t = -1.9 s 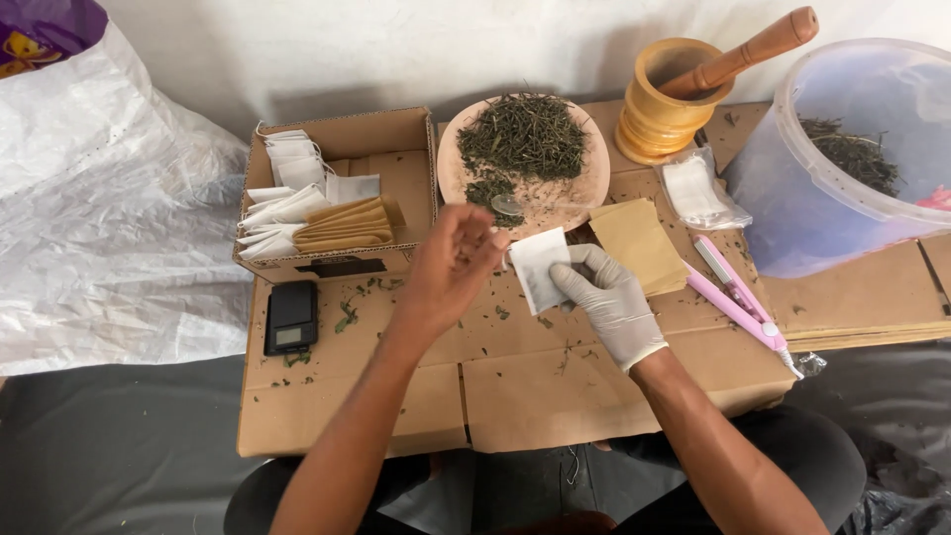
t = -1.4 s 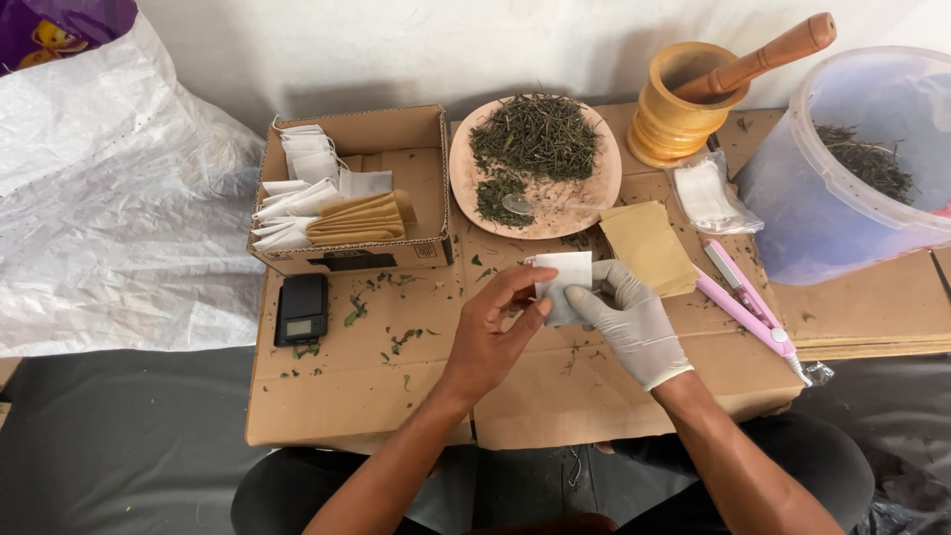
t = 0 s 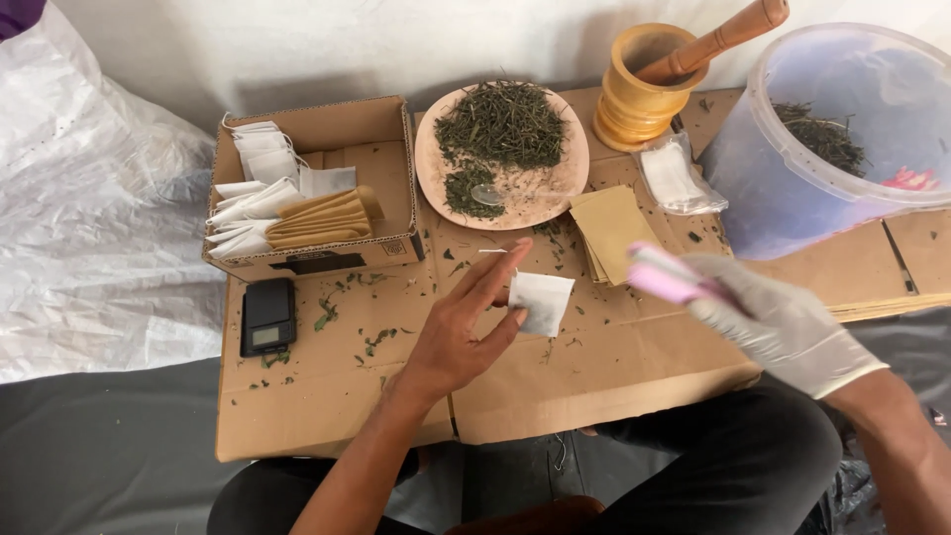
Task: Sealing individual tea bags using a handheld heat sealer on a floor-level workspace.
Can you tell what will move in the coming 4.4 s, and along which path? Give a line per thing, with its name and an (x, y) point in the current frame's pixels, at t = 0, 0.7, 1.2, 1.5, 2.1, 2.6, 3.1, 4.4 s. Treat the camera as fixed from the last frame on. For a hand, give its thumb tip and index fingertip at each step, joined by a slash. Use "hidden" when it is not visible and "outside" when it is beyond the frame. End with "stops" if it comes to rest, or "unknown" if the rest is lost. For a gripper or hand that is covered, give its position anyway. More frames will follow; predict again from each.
white tea bag: (539, 303) (561, 321) (563, 322) (562, 323) (556, 328) hidden hidden (531, 319)
pink handheld heat sealer: (687, 284) (587, 306) (586, 307) (583, 305) (574, 310) (570, 316) (565, 318) (559, 305)
left hand: (521, 318)/(526, 250) (545, 323)/(556, 261) (545, 322)/(556, 258) (543, 323)/(551, 259) (543, 333)/(544, 266) (548, 341)/(545, 278) (544, 340)/(543, 286) (535, 330)/(505, 238)
right hand: (695, 316)/(684, 261) (592, 334)/(588, 291) (591, 331)/(588, 292) (590, 329)/(586, 293) (587, 331)/(579, 294) (583, 342)/(574, 301) (577, 342)/(565, 300) (573, 326)/(562, 288)

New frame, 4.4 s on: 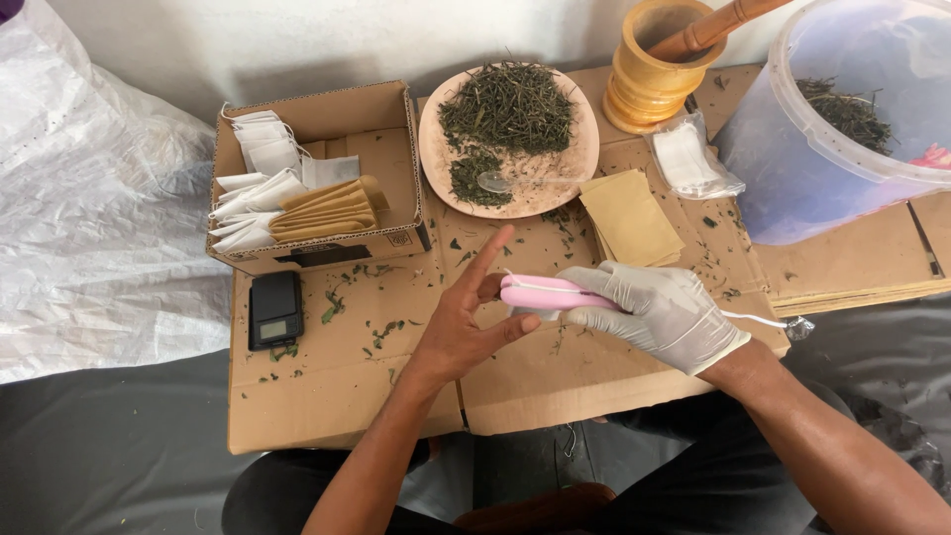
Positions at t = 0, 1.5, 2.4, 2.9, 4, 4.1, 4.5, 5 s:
white tea bag: (533, 311) (525, 293) stops
pink handheld heat sealer: (562, 296) (552, 273) stops
left hand: (537, 322)/(505, 226) (536, 300)/(533, 280) (535, 288)/(532, 272) (533, 290)/(529, 271) (531, 282)/(527, 268) (531, 282)/(529, 268) (530, 282)/(527, 275) (530, 282)/(527, 280)
right hand: (577, 317)/(565, 277) (561, 295)/(559, 259) stops

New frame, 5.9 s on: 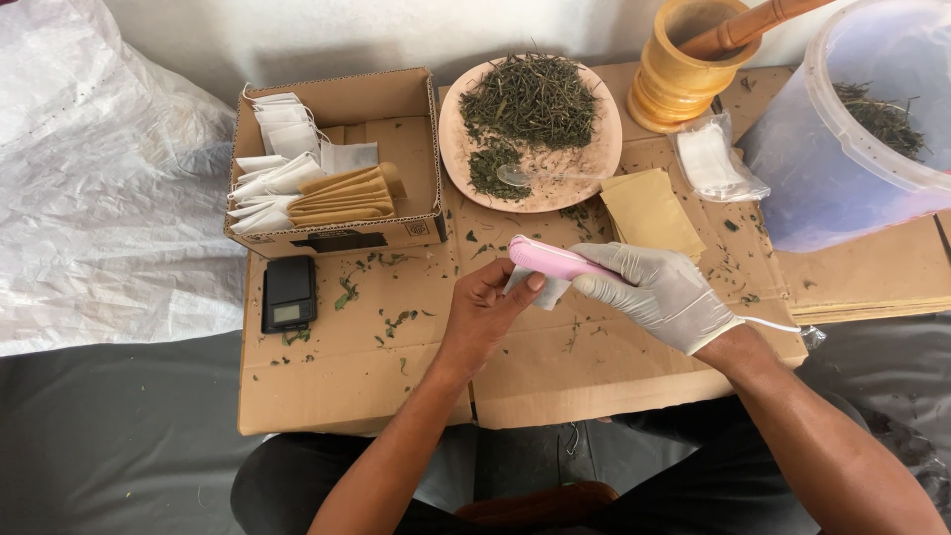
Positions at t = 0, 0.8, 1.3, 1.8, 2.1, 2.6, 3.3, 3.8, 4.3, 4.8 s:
white tea bag: (539, 287) (541, 286) (540, 287) (540, 285) (532, 271) (519, 264) (517, 266) (517, 269) (519, 270) (549, 285)
pink handheld heat sealer: (569, 265) (571, 266) (571, 265) (573, 268) (612, 250) (753, 224) (736, 247) (752, 256) stops
brown paper pouch: (652, 215) (652, 215) (652, 215) (652, 215) (652, 215) (652, 215) (652, 215) (652, 215) (661, 217) (631, 253)
left hand: (547, 277)/(545, 274) (545, 281)/(544, 275) (546, 281)/(545, 279) (546, 280)/(545, 278) (535, 269)/(535, 268) (513, 272)/(520, 262) (514, 276)/(518, 258) (519, 269)/(521, 265) (519, 271)/(522, 268) (539, 301)/(547, 269)
right hand: (581, 285)/(576, 254) (584, 286)/(580, 255) (581, 286)/(577, 253) (581, 289)/(576, 256) (609, 272)/(611, 235) (744, 247)/(766, 220) (716, 263)/(747, 242) (653, 241)/(689, 203) (671, 225)/(694, 196) (655, 232)/(642, 214)

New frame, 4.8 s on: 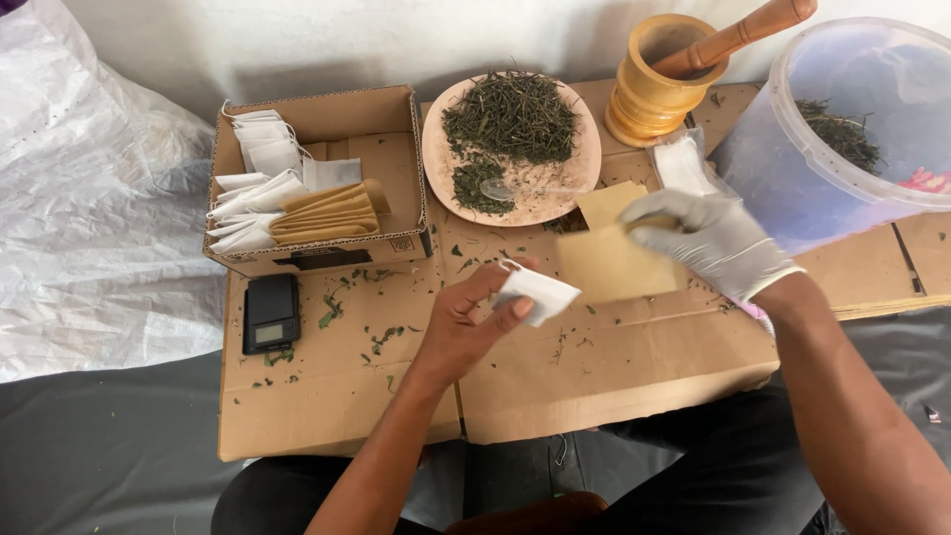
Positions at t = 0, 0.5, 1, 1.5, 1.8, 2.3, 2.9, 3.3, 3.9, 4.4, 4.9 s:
white tea bag: (536, 296) (548, 311) (522, 309) (519, 304) (535, 282) (546, 217) (539, 252) (547, 277) (561, 317) (566, 317) (570, 316)
brown paper pouch: (617, 263) (559, 318) (540, 280) (528, 269) (509, 270) (488, 263) (524, 237) (551, 206) (570, 245) (556, 232) (547, 254)
left hand: (527, 311)/(534, 280) (539, 327)/(542, 305) (529, 321)/(535, 303) (525, 307)/(526, 299) (516, 301)/(516, 275) (460, 272)/(482, 254) (529, 273)/(506, 273) (522, 265)/(512, 268) (533, 276)/(520, 280) (551, 276)/(536, 278) (533, 314)/(537, 221)
right hand: (636, 242)/(624, 225) (564, 283)/(531, 232) (528, 320)/(500, 270) (546, 294)/(523, 281) (572, 271)/(541, 276) (547, 251)/(547, 228) (527, 265)/(542, 260) (527, 275)/(538, 276) (538, 285)/(551, 300) (556, 287)/(560, 274) (559, 293)/(562, 299)

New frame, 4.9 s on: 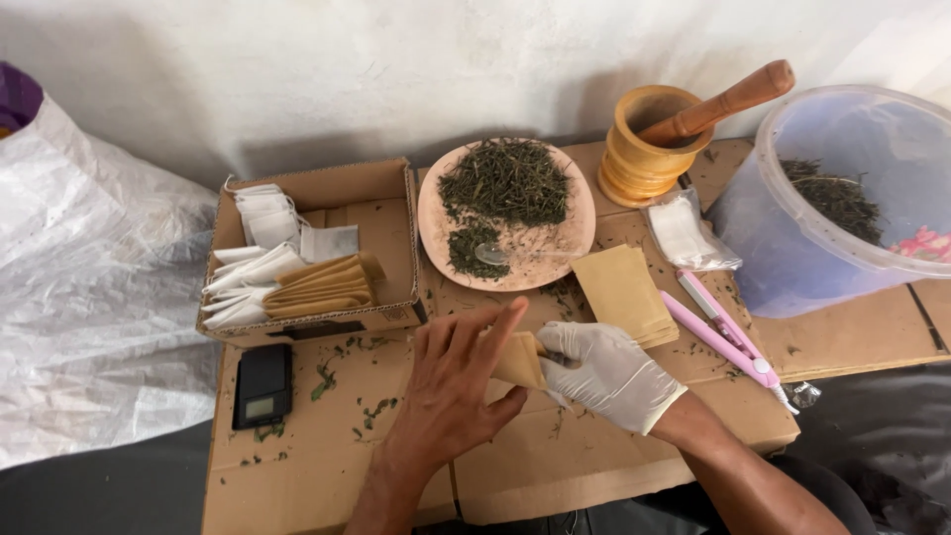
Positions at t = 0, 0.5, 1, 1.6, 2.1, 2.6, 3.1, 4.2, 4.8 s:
white tea bag: (557, 394) (554, 419) (563, 380) (576, 324) (566, 338) (544, 324) (527, 329) (510, 338) hidden
brown paper pouch: (513, 360) (523, 375) (525, 368) (516, 363) (519, 360) (515, 354) (502, 347) (494, 349) (500, 337)
left hand: (520, 390)/(518, 301) (535, 411)/(545, 321) (538, 396)/(533, 313) (534, 387)/(515, 318) (537, 387)/(513, 312) (546, 386)/(502, 302) (529, 363)/(491, 298) (509, 349)/(493, 310) (549, 362)/(491, 305)
right hand: (545, 369)/(549, 375) (552, 391)/(556, 374) (547, 351)/(550, 343) (564, 337)/(567, 325) (576, 342)/(576, 335) (547, 336)/(546, 326) (537, 340)/(532, 287) (516, 357)/(505, 340) (523, 345)/(514, 327)

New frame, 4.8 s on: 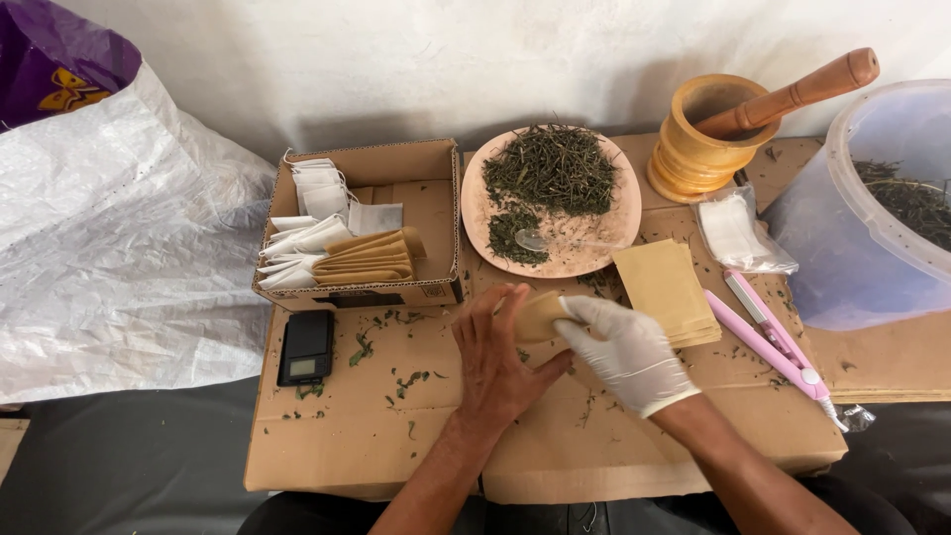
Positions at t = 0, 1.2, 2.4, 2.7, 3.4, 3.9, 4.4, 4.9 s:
brown paper pouch: (535, 318) (548, 335) (566, 326) (547, 307) (560, 329) (552, 364) (548, 361) (557, 345)
left hand: (582, 346)/(527, 285) (543, 347)/(551, 331) (540, 342)/(536, 303) (523, 325)/(518, 302) (536, 343)/(537, 327) (531, 319)/(534, 313) (528, 318)/(529, 315) (554, 337)/(552, 325)
right hand: (557, 327)/(549, 309) (586, 365)/(564, 343) (604, 352)/(583, 332) (596, 332)/(585, 303) (577, 318)/(585, 319) (572, 330)/(572, 327) (567, 328)/(569, 329) (587, 320)/(585, 308)

